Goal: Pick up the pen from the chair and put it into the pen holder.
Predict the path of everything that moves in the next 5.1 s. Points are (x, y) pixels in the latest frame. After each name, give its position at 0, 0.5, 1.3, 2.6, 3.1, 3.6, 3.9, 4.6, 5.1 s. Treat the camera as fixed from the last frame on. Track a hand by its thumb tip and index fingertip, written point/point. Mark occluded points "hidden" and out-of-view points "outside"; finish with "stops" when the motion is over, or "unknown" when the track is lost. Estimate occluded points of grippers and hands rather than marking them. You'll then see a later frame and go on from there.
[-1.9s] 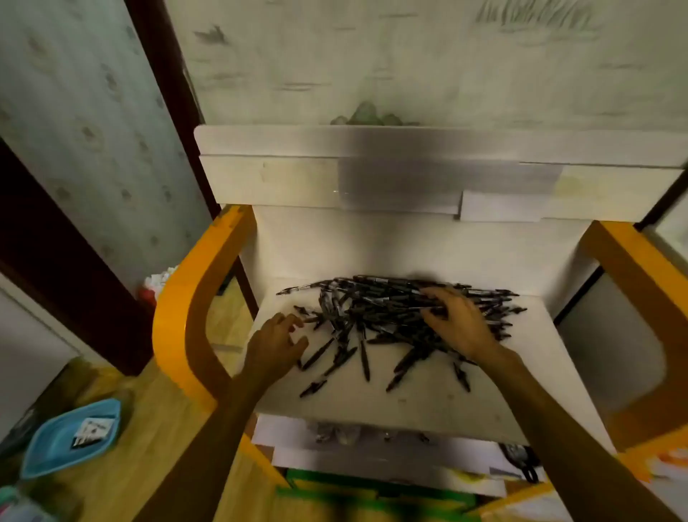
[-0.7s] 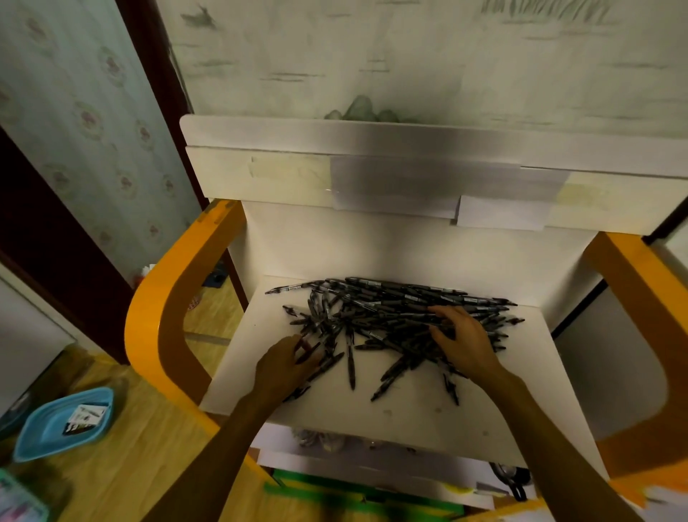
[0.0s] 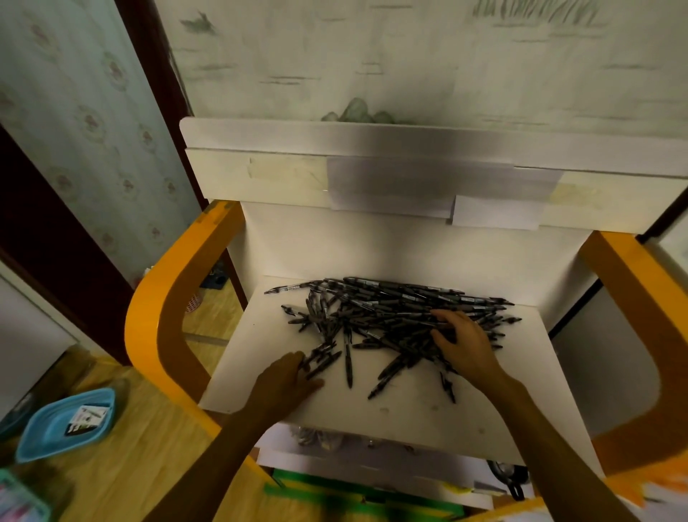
first bunch of black pens: (317, 360) (287, 313) (292, 304) (286, 302) (284, 324) (348, 293) (454, 299) outside outside
left hand: (321, 372)/(309, 366) (292, 326)/(294, 331) (308, 307)/(298, 323) (302, 312)/(295, 303) (299, 325)/(294, 328) (360, 306)/(359, 307) (468, 321)/(458, 326) outside outside
right hand: (433, 330)/(432, 311) (438, 330)/(436, 310) (437, 326)/(436, 307) (428, 329)/(426, 308) (427, 338)/(425, 317) (454, 337)/(455, 314) (560, 351)/(560, 325) outside outside

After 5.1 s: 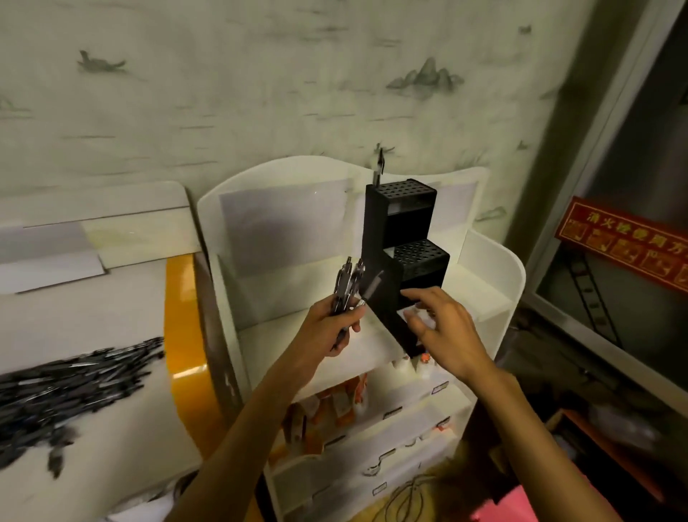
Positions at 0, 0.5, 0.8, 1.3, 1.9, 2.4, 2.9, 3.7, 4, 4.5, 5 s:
first bunch of black pens: (346, 296) (366, 241) (371, 225) (395, 200) (377, 197) (374, 192) (380, 190) (386, 184) (388, 185) (374, 188) (375, 184)
black click pen: hidden hidden hidden (452, 157) (445, 128) (431, 137) stops
left hand: (361, 305)/(362, 311) (380, 247)/(380, 254) (385, 230)/(382, 234) (409, 209)/(409, 214) (389, 204)/(390, 210) (385, 199)/(387, 202) (391, 197)/(391, 197) (397, 190)/(397, 188) (395, 194)/(398, 196) (378, 193)/(386, 189) (381, 187)/(388, 189)
right hand: (406, 311)/(400, 292) (409, 227)/(402, 219) (396, 206)/(388, 203) (401, 189)/(395, 189) (412, 134)/(410, 137) (393, 147)/(392, 144) (391, 164)/(390, 164) (393, 169)/(388, 170) (400, 144)/(394, 146) (414, 133)/(409, 130) (400, 147)/(397, 143)

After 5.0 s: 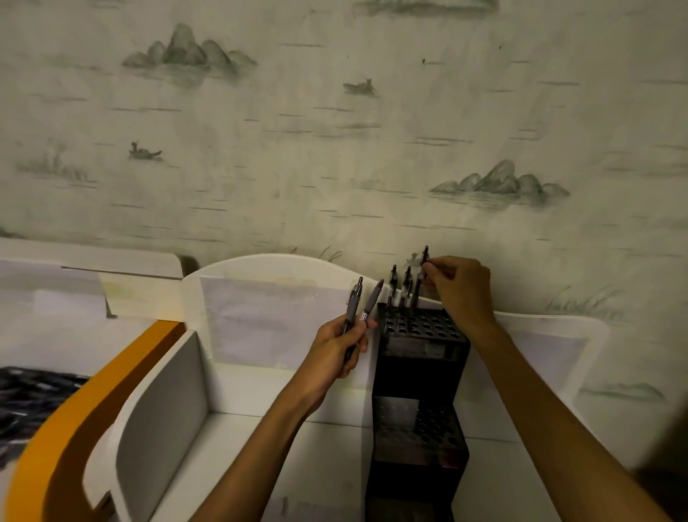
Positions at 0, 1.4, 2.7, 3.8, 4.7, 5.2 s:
first bunch of black pens: (356, 313) (377, 320) (362, 319) (382, 332) hidden hidden
black click pen: hidden (394, 294) (428, 287) (432, 283) stops
black click pen: hidden hidden hidden hidden (407, 295) (451, 271)
left hand: (360, 319)/(376, 325) (382, 332)/(395, 338) (365, 326)/(378, 327) (394, 333)/(399, 338) (374, 328)/(377, 337) (368, 327)/(372, 335)
right hand: (424, 268)/(425, 261) (403, 279)/(400, 279) (427, 282)/(429, 274) (377, 321)/(376, 309) (417, 298)/(414, 290) (444, 275)/(449, 268)

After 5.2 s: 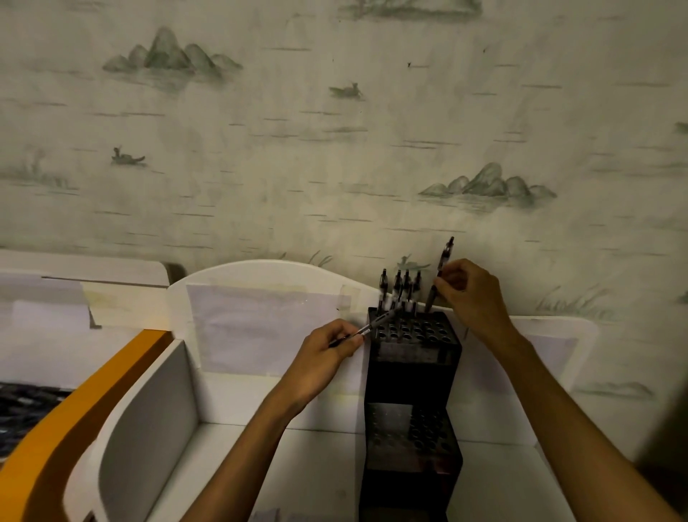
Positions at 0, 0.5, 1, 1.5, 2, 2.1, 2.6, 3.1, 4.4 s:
black click pen: (440, 274) (432, 282) (429, 288) stops
black click pen: (362, 329) (368, 329) (374, 329) (375, 332) (377, 333) (383, 324) (456, 273) (449, 281) (448, 295)
left hand: (358, 332)/(362, 341) (365, 333)/(369, 342) (365, 334)/(370, 341) (372, 336)/(375, 340) (382, 335)/(381, 328) (376, 330)/(369, 325) (373, 330)/(367, 318) (373, 331)/(366, 318) (347, 364)/(340, 343)
right hand: (434, 278)/(439, 271) (427, 292)/(432, 285) (424, 307)/(428, 300) (430, 297)/(431, 293) (394, 334)/(386, 327) (403, 326)/(392, 320) (450, 281)/(453, 276) (443, 293)/(446, 288) (402, 340)/(401, 333)

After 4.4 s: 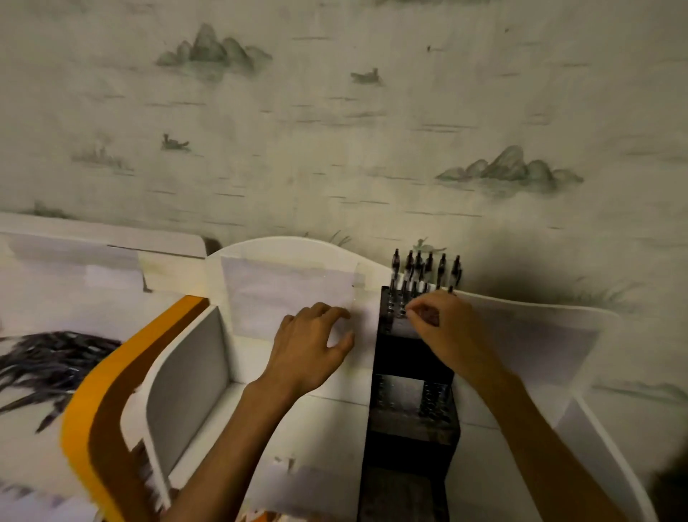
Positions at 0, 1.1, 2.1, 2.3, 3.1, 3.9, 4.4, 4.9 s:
second bunch of black pens: hidden hidden hidden hidden hidden outside outside (11, 337)
left hand: (352, 330)/(349, 314) outside outside outside outside/(2, 356) outside (12, 341)/outside outside/(1, 355)
right hand: (407, 315)/(407, 309) outside (2, 372)/(7, 363) (7, 369)/(15, 361) (31, 360)/(35, 354) (34, 361)/(36, 356) (40, 359)/(42, 352) (44, 360)/(47, 352)

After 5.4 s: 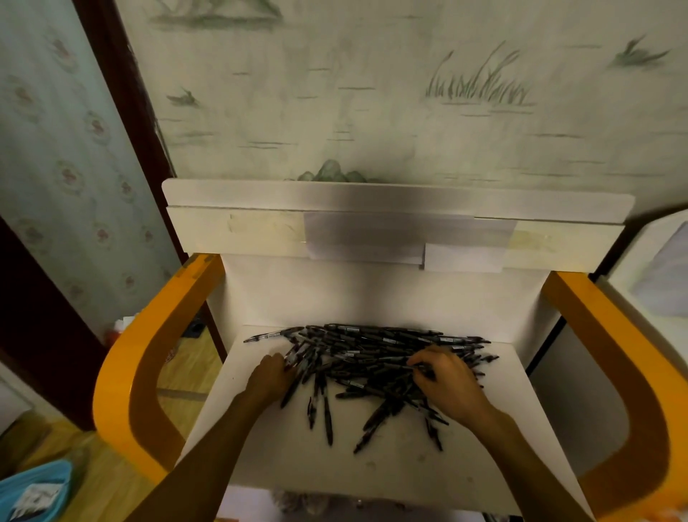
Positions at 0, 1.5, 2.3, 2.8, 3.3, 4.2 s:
second bunch of black pens: (296, 356) (277, 332) (269, 318) (272, 346) (276, 332) (543, 368)
left hand: (297, 364)/(285, 368) (272, 342)/(267, 331) (269, 334)/(265, 331) (288, 348)/(285, 345) (291, 340)/(291, 347) (569, 376)/(562, 378)
right hand: (416, 370)/(407, 361) (414, 371)/(403, 362) (413, 369)/(401, 361) (399, 371)/(388, 364) (399, 377)/(389, 368) (669, 437)/(651, 411)

